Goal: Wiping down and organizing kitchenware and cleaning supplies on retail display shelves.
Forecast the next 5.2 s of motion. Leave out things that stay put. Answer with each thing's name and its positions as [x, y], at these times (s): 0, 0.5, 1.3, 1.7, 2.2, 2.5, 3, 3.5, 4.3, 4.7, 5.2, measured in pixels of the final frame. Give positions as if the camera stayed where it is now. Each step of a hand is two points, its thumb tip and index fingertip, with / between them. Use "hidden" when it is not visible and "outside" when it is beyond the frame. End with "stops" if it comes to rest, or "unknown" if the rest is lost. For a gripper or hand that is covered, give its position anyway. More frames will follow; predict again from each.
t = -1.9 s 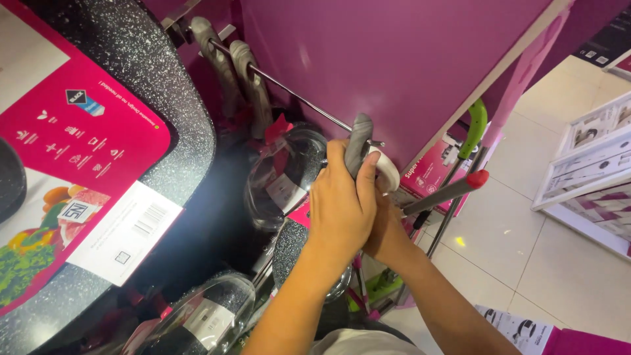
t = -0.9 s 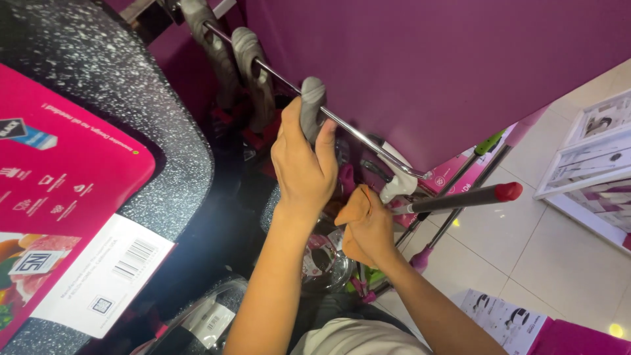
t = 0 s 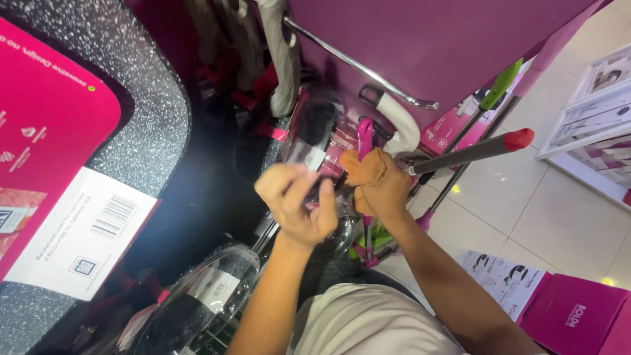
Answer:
speckled frying pan with clear lid and pink label: [330, 229] [320, 220] [314, 234] [311, 255] [316, 282] [323, 297] [326, 325] [351, 311] [353, 254] [352, 240] [394, 278]
orange cleaning cloth: [363, 175] [350, 235] [350, 250] [347, 238] [314, 311] [292, 313] [382, 340] [389, 351] outside outside [353, 291]
left hand: [328, 182]/[310, 172] [310, 253]/[301, 244] [296, 263]/[279, 263] [296, 293]/[279, 294] [294, 341]/[280, 338] outside outside outside outside/[365, 351] [372, 331]/[357, 316] outside
right hand: [365, 172]/[373, 160] [351, 248]/[353, 221] [343, 244]/[345, 232] [345, 246]/[353, 224] [317, 322]/[314, 312] [303, 328]/[293, 308] [382, 348]/outside [358, 324]/[343, 314] outside/[378, 352] outside [358, 320]/[351, 308]

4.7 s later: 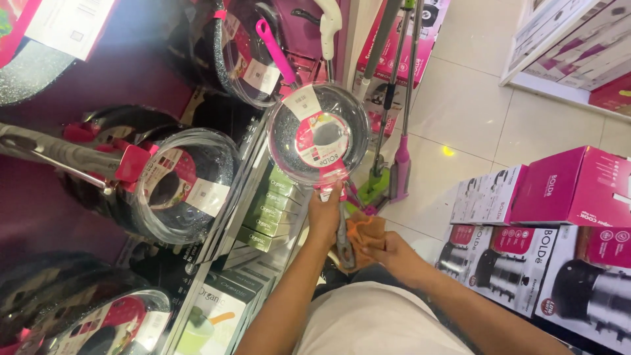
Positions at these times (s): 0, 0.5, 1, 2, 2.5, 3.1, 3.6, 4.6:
speckled frying pan with clear lid and pink label: [318, 135] [363, 158] [330, 184] [342, 179] [354, 171] [324, 134] [292, 143] [299, 116]
orange cleaning cloth: [364, 239] [321, 159] [334, 175] [316, 183] [350, 130] [343, 71] [311, 83] [342, 67]
steel mop with bright pink handle: [295, 85] [295, 85] [295, 85] [295, 85] [295, 85] [295, 85] [288, 96] [347, 98]
left hand: [342, 183]/[333, 186] [354, 219]/[342, 214] [310, 248]/[299, 235] [294, 246]/[286, 221] [302, 176]/[310, 166] [329, 61]/[293, 16] [289, 15]/[272, 34] outside
right hand: [358, 244]/[358, 253] [332, 184]/[323, 174] [356, 179]/[343, 167] [333, 187]/[313, 166] [352, 123]/[342, 118] [330, 66]/[335, 77] [279, 51]/[276, 44] [337, 63]/[329, 49]

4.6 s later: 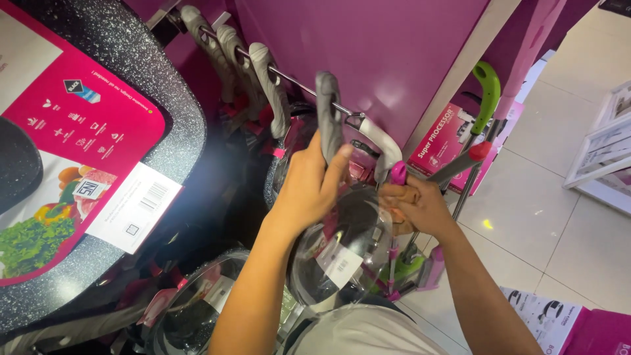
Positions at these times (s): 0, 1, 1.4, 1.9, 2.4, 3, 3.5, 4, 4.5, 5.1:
speckled frying pan with clear lid and pink label: [340, 248] [327, 189] stops
orange cleaning cloth: [396, 210] [427, 260] [426, 301] outside outside [436, 248] [429, 206] [413, 189] [413, 210] [386, 344]
steel mop with bright pink handle: [394, 222] [418, 259] [416, 291] [455, 353] outside [421, 223] [409, 203] [404, 183] [400, 178] [433, 147]
left hand: [352, 149]/[344, 155] [342, 181]/[317, 161] [439, 352]/[435, 302] outside outside [421, 265]/[423, 255] [440, 215]/[430, 190] [407, 182]/[404, 171] [399, 206]/[400, 194] [361, 321]/[374, 313]
right hand: [391, 205]/[386, 189] [426, 257]/[433, 254] [420, 301]/[430, 292] outside outside [442, 248]/[459, 234] [438, 209]/[436, 208] [414, 191]/[437, 161] [411, 197]/[421, 178] [488, 241]/[485, 234]

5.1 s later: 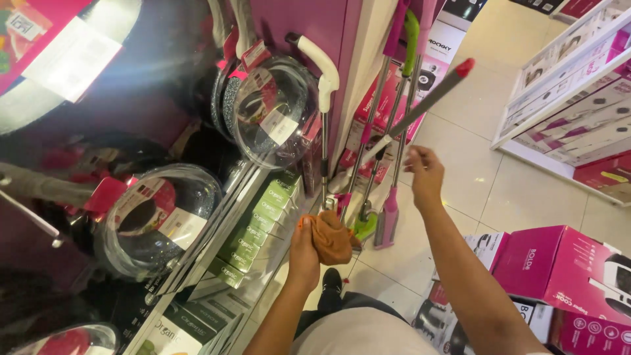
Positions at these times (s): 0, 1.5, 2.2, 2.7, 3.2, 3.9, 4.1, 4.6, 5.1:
orange cleaning cloth: [331, 238] [383, 101] [381, 102] [381, 100] [384, 101] [410, 131] [415, 156] [356, 341] outside
mop with grey red-tipped handle: [392, 134] [382, 94] [364, 118] [367, 112] [380, 86] [360, 123] stops
left hand: [307, 219]/[320, 216] [377, 86]/[369, 83] [371, 84]/[364, 84] [372, 84]/[361, 83] [374, 86]/[367, 86] [402, 110]/[403, 109] [409, 140]/[404, 134] [335, 347]/[322, 332] outside
right hand: [413, 149]/[411, 147] [369, 99]/[379, 87] [360, 115]/[371, 100] [357, 118]/[367, 102] [377, 84]/[390, 68] [429, 123]/[418, 120] [433, 142]/[417, 138] [378, 333]/[342, 312] outside

